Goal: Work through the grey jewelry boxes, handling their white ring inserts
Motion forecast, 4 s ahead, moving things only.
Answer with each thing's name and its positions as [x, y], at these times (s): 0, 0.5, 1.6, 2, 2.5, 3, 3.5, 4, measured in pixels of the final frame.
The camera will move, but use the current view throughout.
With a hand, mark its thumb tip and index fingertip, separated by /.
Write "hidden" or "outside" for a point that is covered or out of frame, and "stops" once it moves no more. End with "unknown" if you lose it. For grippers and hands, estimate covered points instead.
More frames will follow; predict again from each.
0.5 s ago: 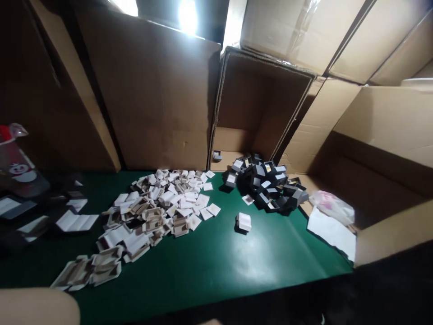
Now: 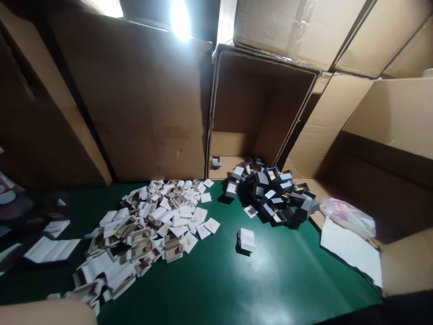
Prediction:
grey jewelry box: [231, 190] [231, 190] [231, 188] [228, 200] [123, 187] hidden hidden hidden
white ring insert: hidden [258, 273] [239, 212] [237, 217] [238, 220] [238, 213] [254, 199] [277, 189]
folded white box liner: [247, 240] [247, 240] [247, 240] [247, 240] [247, 240] [247, 240] [241, 226] [232, 219]

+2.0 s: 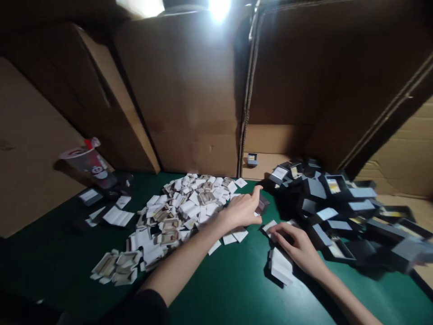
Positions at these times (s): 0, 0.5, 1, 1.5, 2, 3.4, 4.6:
grey jewelry box: [262, 205] [165, 176] hidden hidden hidden hidden hidden
grey jewelry box with white lining: [278, 175] [278, 175] [278, 175] [278, 175] [278, 175] [271, 180] [258, 206]
white ring insert: [271, 228] [272, 232] [273, 224] [298, 213] [342, 209] [276, 219] [283, 228]
folded white box liner: [281, 266] [281, 266] [281, 266] [275, 242] [264, 230] hidden hidden
left hand: [257, 220]/[262, 191] [167, 185]/[166, 169] [225, 185]/[232, 168] [276, 255]/[286, 243] [264, 238]/[271, 218] [260, 193]/[266, 193] [254, 218]/[261, 213]
right hand: [274, 232]/[270, 235] [273, 237]/[271, 235] [275, 229]/[272, 226] [299, 223]/[295, 214] [328, 221]/[336, 210] [279, 232]/[270, 227] [293, 233]/[288, 229]

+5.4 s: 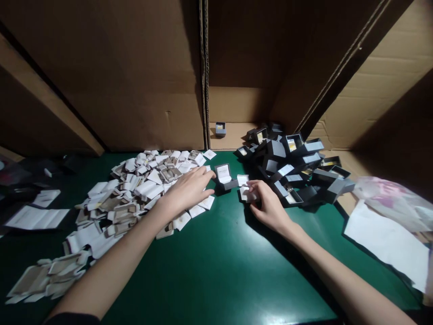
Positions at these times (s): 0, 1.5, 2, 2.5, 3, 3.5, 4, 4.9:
grey jewelry box with white lining: [225, 178] [226, 176] [236, 190] [238, 192] [240, 192] [249, 186] [245, 196] [246, 196]
white ring insert: [247, 193] [250, 187] [245, 191] [241, 196] [240, 197] [238, 199] [238, 201] [240, 203]
left hand: [211, 190]/[214, 181] [230, 185]/[218, 159] [238, 205]/[237, 172] [240, 209]/[240, 174] [238, 209]/[242, 175] [234, 203]/[241, 189] [240, 204]/[241, 204] [237, 202]/[239, 206]
right hand: [255, 204]/[251, 195] [254, 198]/[257, 187] [246, 200]/[247, 191] [245, 205]/[241, 196] [245, 204]/[239, 199] [252, 201]/[243, 197] [249, 205]/[244, 205] [250, 204]/[249, 208]

